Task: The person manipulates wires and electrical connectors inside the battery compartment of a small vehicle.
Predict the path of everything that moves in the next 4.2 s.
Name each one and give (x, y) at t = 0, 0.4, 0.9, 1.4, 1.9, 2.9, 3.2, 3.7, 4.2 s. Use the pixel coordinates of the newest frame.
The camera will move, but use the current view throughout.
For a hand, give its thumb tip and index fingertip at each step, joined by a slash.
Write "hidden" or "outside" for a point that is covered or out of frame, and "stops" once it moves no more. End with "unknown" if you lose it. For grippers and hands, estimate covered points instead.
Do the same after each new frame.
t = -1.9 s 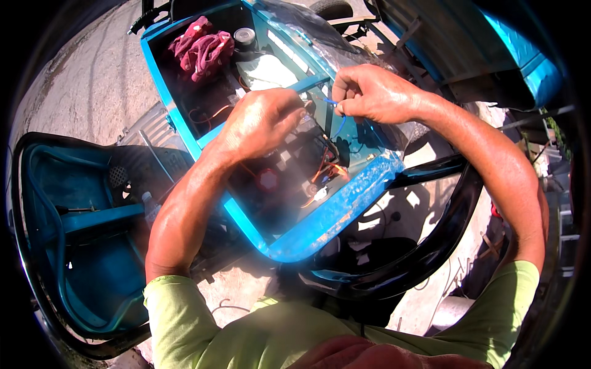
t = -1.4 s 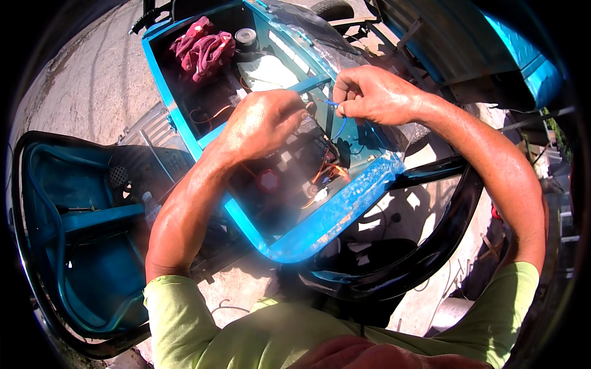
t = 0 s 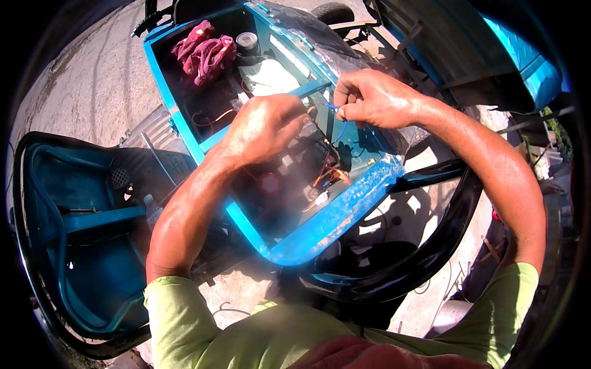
blue wire: (344, 127) (344, 127) (344, 128) (343, 128) (344, 128) (339, 138) (337, 134) (343, 135) (354, 142)
left hand: (298, 121)/(297, 114) (299, 120)/(297, 115) (299, 121)/(297, 115) (300, 117)/(296, 111) (282, 94)/(277, 92) (260, 68)/(262, 70) (259, 65)/(258, 65) (214, 51)/(217, 38) (95, 152)/(100, 141)
right hand: (343, 116)/(347, 110) (346, 114)/(347, 109) (343, 116)/(347, 110) (342, 115)/(347, 110) (348, 104)/(353, 101) (344, 101)/(349, 100) (341, 97)/(350, 98) (345, 93)/(360, 100) (374, 97)/(387, 99)

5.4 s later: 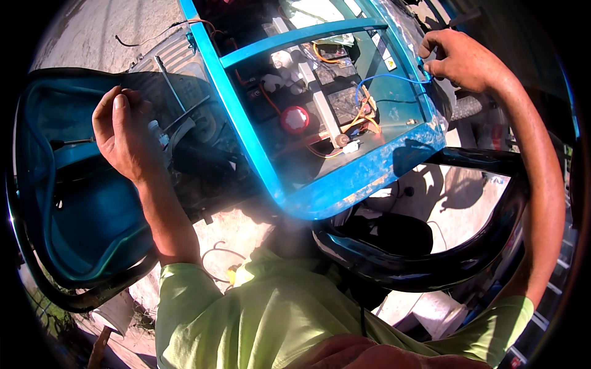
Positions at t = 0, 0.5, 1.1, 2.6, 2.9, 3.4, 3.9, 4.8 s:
red and black round buzzer with wires and white plug: (295, 119) hidden hidden (412, 31) (405, 23) (420, 27) (420, 27) (422, 31)
blue wire: (392, 77) (393, 75) (402, 75) (456, 89) stops
left hand: (120, 99)/(117, 89) (309, 123)/(311, 106) (307, 98)/(307, 86) (408, 25)/(398, 17) (401, 21)/(383, 14) (421, 44)/(402, 10) (431, 45)/(407, 17) (421, 55)/(402, 17)
right hand: (431, 65)/(429, 54) (434, 68)/(434, 56) (433, 69)/(433, 60) (456, 47)/(458, 42) (439, 12)/(431, 2) outside/(437, 10) outside/(431, 4) outside

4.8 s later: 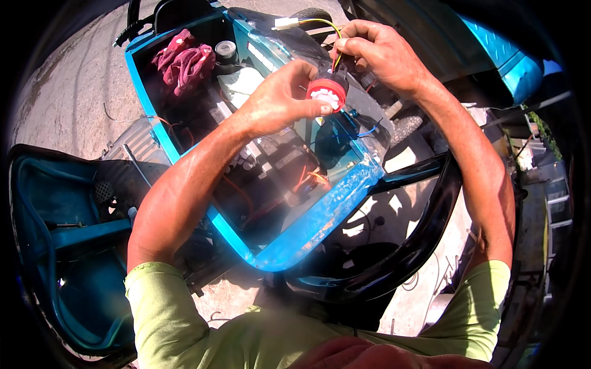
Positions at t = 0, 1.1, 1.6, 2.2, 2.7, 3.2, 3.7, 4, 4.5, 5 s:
red and black round buzzer with wires and white plug: (328, 91) (317, 116) (314, 128) (324, 113) (323, 123) (315, 117) (317, 120) (315, 127) (310, 139) (306, 152)
left hand: (333, 112)/(316, 80) (310, 68)/(309, 55) (304, 67)/(305, 66) (295, 62)/(301, 68) (297, 64)/(298, 62) (301, 71)/(300, 71) (309, 101)/(313, 93) (311, 105)/(316, 96) (310, 104)/(317, 96) (313, 76)/(308, 81)
right hand: (342, 46)/(338, 53) (329, 68)/(325, 69) (322, 78)/(324, 79) (327, 64)/(327, 69) (327, 73)/(328, 79) (326, 75)/(331, 78) (331, 86)/(329, 83) (331, 88)/(328, 84) (331, 88)/(328, 84) (329, 96)/(329, 99)

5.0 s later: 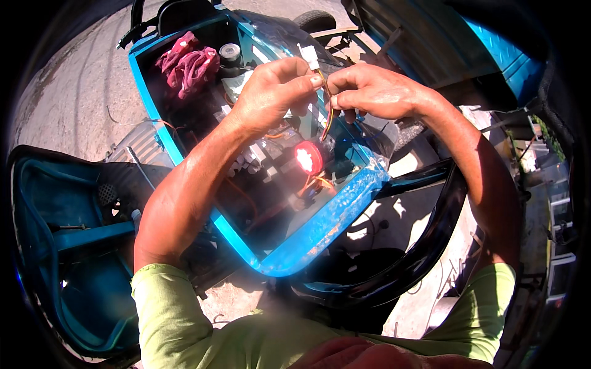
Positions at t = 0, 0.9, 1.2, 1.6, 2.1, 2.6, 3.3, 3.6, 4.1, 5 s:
red and black round buzzer with wires and white plug: (312, 157) (279, 149) (287, 133) (288, 135) (285, 145) (285, 142) (288, 141) (297, 149) (285, 156) hidden
left hand: (319, 80)/(315, 85) (319, 85)/(313, 93) (322, 89)/(317, 92) (326, 86)/(319, 89) (322, 80)/(316, 84) (320, 77)/(314, 82) (319, 81)/(312, 84) (322, 88)/(322, 70) (320, 98)/(330, 80) (317, 84)/(315, 66)
right hand: (335, 100)/(335, 103) (337, 59)/(321, 62) (336, 58)/(322, 60) (341, 55)/(322, 61) (339, 62)/(318, 70) (340, 62)/(321, 71) (339, 63)/(321, 71) (339, 64)/(319, 64) (341, 76)/(316, 77) (330, 53)/(320, 53)

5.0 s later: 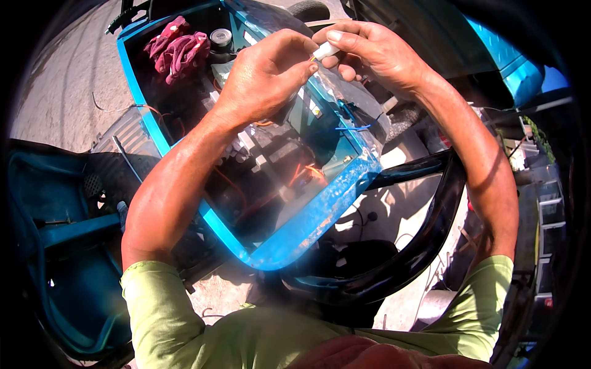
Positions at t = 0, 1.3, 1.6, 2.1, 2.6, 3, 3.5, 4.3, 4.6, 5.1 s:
red and black round buzzer with wires and white plug: hidden (378, 124) (370, 109) (379, 128) (433, 165) (451, 180) (406, 170) (431, 183) (398, 198) (391, 203)
left hand: (311, 69)/(310, 51) (313, 83)/(302, 77) (320, 90)/(309, 84) (326, 122)/(318, 112) (310, 119)/(304, 104) (279, 105)/(274, 91) (197, 107)/(221, 113) (215, 200)/(185, 203) (240, 200)/(205, 215) (227, 188)/(190, 207)
right hand: (327, 38)/(316, 38) (471, 73)/(458, 59) (472, 78)/(460, 60) (492, 78)/(479, 62) (542, 152)/(546, 150) (498, 165)/(499, 156) (444, 145)/(439, 140) (439, 163)/(432, 155) (404, 179)/(396, 174) (394, 184)/(385, 182)

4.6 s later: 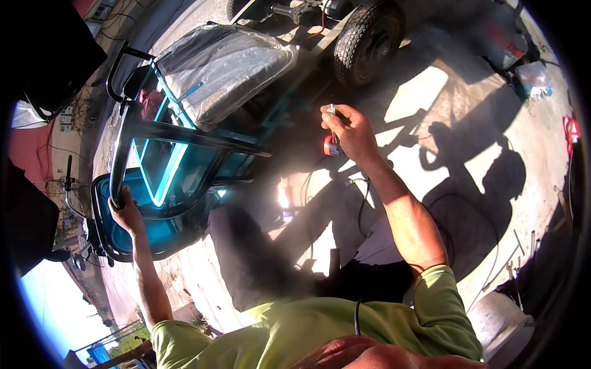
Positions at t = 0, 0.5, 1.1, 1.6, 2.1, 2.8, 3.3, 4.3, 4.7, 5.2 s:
red and black round buzzer with wires and white plug: (331, 145) (352, 153) (368, 168) (371, 165) (377, 164) (383, 165) (381, 164) (381, 166) (383, 159) (382, 160)
plastic-wrapped seat cushion: (224, 72) (224, 72) (224, 72) (224, 72) (224, 72) (219, 52) (148, 44) (145, 138) stops
left hand: (125, 186)/(123, 193) (127, 182)/(124, 191) (128, 184)/(125, 193) (128, 186)/(126, 194) (261, 160)/(264, 158) (244, 62)/(255, 58) (162, 50)/(173, 38) (158, 70)/(161, 65) (197, 72)/(204, 68) (229, 88)/(236, 88)
right hand: (324, 115)/(323, 110) (339, 123)/(333, 123) (365, 132)/(359, 135) (367, 128)/(365, 136) (371, 130)/(366, 137) (377, 131)/(375, 137) (372, 131)/(371, 138) (377, 130)/(372, 137) (377, 131)/(371, 130) (375, 135)/(372, 131)

